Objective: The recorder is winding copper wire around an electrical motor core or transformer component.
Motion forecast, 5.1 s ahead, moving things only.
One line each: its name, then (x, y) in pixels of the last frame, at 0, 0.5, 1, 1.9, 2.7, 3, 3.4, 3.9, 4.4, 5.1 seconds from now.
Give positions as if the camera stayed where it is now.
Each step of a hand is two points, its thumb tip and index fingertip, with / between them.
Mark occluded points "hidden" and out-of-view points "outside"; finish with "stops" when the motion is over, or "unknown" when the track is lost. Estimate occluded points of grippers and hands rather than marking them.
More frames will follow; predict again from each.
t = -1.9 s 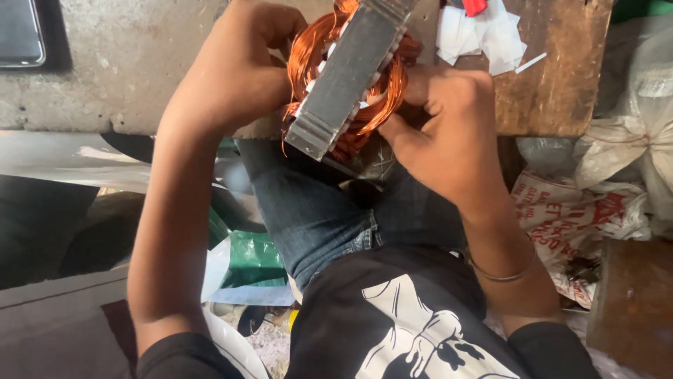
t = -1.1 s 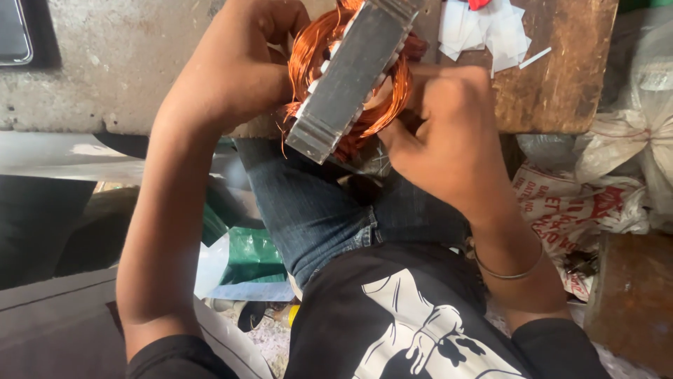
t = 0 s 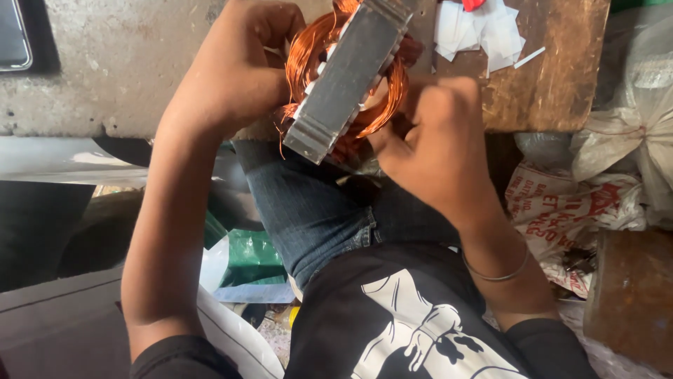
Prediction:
metal stator core with copper windings: (346, 78) (344, 78) (346, 71) (332, 70) (327, 67) (320, 67) (315, 68) (320, 67) (308, 61) (341, 74)
left hand: (324, 76)/(297, 67) (326, 71)/(296, 65) (325, 74)/(308, 62) (329, 67)/(310, 58) (291, 80)/(288, 59) (296, 89)/(309, 56) (285, 85)/(292, 22) (311, 73)/(308, 44) (265, 43)/(271, 12) (378, 54)/(348, 27)
right hand: (376, 128)/(414, 115) (385, 124)/(418, 99) (380, 116)/(388, 100) (379, 116)/(402, 116) (369, 118)/(397, 102) (371, 111)/(393, 94) (365, 106)/(392, 94) (362, 113)/(373, 95) (377, 110)/(389, 115) (368, 134)/(372, 120)

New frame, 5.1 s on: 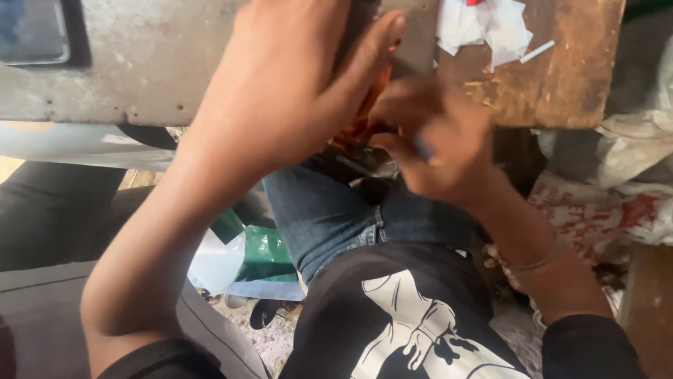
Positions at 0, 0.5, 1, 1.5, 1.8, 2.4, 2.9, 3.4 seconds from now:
metal stator core with copper windings: (349, 58) (355, 54) (318, 60) (320, 63) (336, 67) (347, 57) (335, 56) (344, 59)
left hand: (385, 35)/(357, 10) (390, 37)/(366, 11) outside (314, 61)/(319, 11) (329, 56)/(321, 31) (337, 59)/(348, 7) (314, 62)/(316, 43) (330, 40)/(325, 38)
right hand: (377, 122)/(380, 107) (375, 103)/(372, 101) (396, 115)/(382, 100) (369, 110)/(361, 110) (375, 119)/(367, 113) (386, 113)/(375, 92) (384, 100)/(388, 80) (385, 123)/(374, 113)

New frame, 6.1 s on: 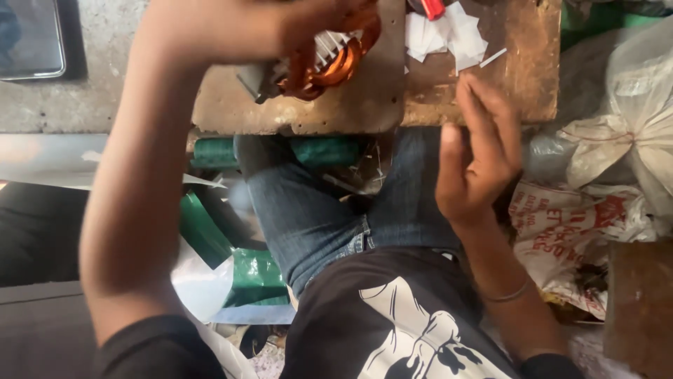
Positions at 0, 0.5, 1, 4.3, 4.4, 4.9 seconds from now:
metal stator core with copper windings: (310, 51) (327, 50) (342, 49) (353, 31) (341, 17) outside
right hand: (445, 127)/(452, 90) (367, 132)/(367, 112) (360, 84)/(348, 67) (348, 80)/(340, 58) (355, 86)/(352, 57) (340, 67)/(363, 30)

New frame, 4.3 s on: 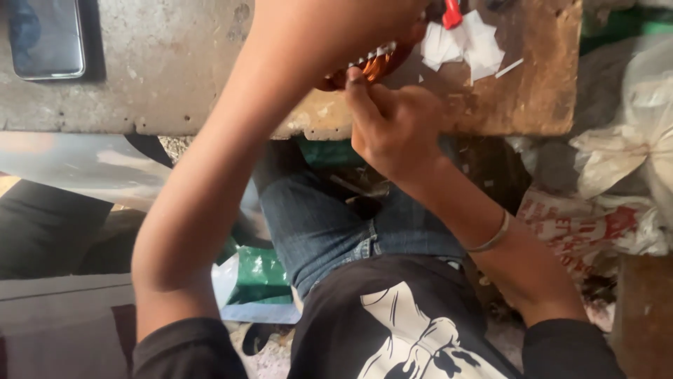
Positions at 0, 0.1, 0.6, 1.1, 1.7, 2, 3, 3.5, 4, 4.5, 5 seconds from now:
metal stator core with copper windings: (357, 47) (347, 34) (355, 10) (348, 48) (356, 43) (345, 32) (346, 76) (350, 82) (362, 49) (353, 56) (329, 62)
red-handled screwdriver: (451, 13) (451, 13) (451, 13) (451, 13) outside (496, 21) (462, 89) (463, 110) (445, 149) (392, 156) (374, 140)
left hand: (402, 35)/(393, 31) (420, 27)/(401, 28) (316, 17)/outside (369, 122)/(333, 92) (386, 0)/outside outside (283, 48)/(250, 21) (415, 45)/outside (383, 36)/(352, 8) (389, 59)/outside (333, 94)/(305, 9)
right hand: (353, 94)/(345, 73) (359, 100)/(356, 72) (345, 82)/(367, 47) (366, 125)/(375, 95) outside (475, 28)/(487, 26) (452, 102)/(449, 91) (454, 119)/(451, 114) (431, 164)/(445, 146) (404, 167)/(393, 148) (389, 162)/(380, 141)

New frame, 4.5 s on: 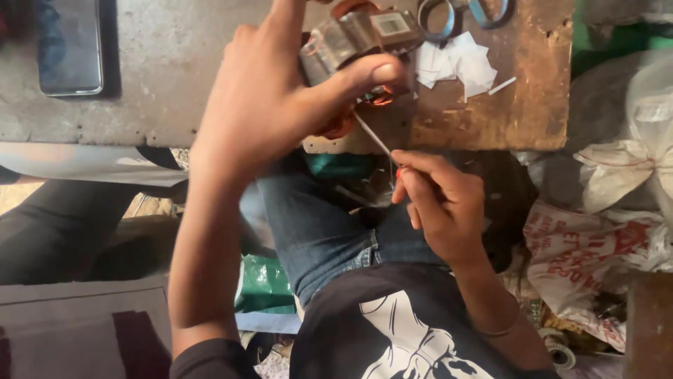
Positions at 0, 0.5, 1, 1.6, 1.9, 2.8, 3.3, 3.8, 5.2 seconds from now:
metal stator core with copper windings: (357, 63) (334, 68) (315, 78) (323, 79) (316, 78) (331, 76) (334, 75) (359, 56) (371, 49)
red-handled screwdriver: (395, 164) (376, 149) (351, 140) (398, 150) (391, 148) (373, 114) (368, 113) (405, 137) (412, 162)
left hand: (393, 67)/outside (335, 102)/(310, 15) (313, 90)/(296, 71) (278, 36)/(302, 40) (302, 58)/(296, 42) (297, 79)/(312, 55) (276, 115)/(294, 37) (363, 16)/outside outside
right hand: (409, 175)/(399, 156) (392, 170)/(384, 148) (363, 167)/(361, 141) (389, 153)/(392, 134) (388, 153)/(389, 139) (384, 137)/(375, 115) (376, 134)/(373, 113) (373, 148)/(378, 130) (451, 231)/(461, 235)

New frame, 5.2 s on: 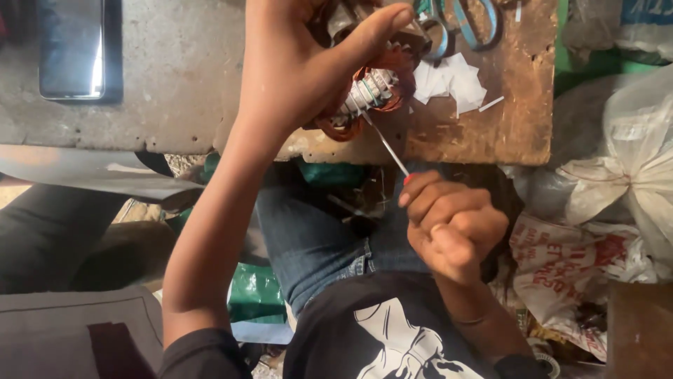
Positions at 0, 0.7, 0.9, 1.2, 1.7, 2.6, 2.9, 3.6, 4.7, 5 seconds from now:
metal stator core with copper windings: (366, 65) (362, 73) (340, 71) (334, 76) (341, 75) (343, 79) (339, 80) (360, 71) stops
red-handled screwdriver: (403, 171) (429, 176) (449, 149) (454, 133) (454, 125) (404, 156) (393, 153) (431, 147) (423, 133) (389, 125)
left hand: (397, 21)/(388, 2) (411, 36)/(377, 35) (346, 24)/(331, 14) (322, 24)/(312, 23) (334, 29)/(319, 33) (342, 32)/(323, 42) (343, 31)/(325, 43) (399, 8)/outside (385, 7)/(395, 27) (391, 13)/(390, 30)
right hand: (440, 236)/(449, 241) (505, 234)/(494, 242) (399, 204)/(409, 190) (363, 153)/(358, 113) (369, 157)/(365, 137) (489, 190)/(488, 174) (460, 162)/(454, 162) (522, 168)/(510, 166) (504, 148)/(498, 146) (431, 152)/(434, 141)

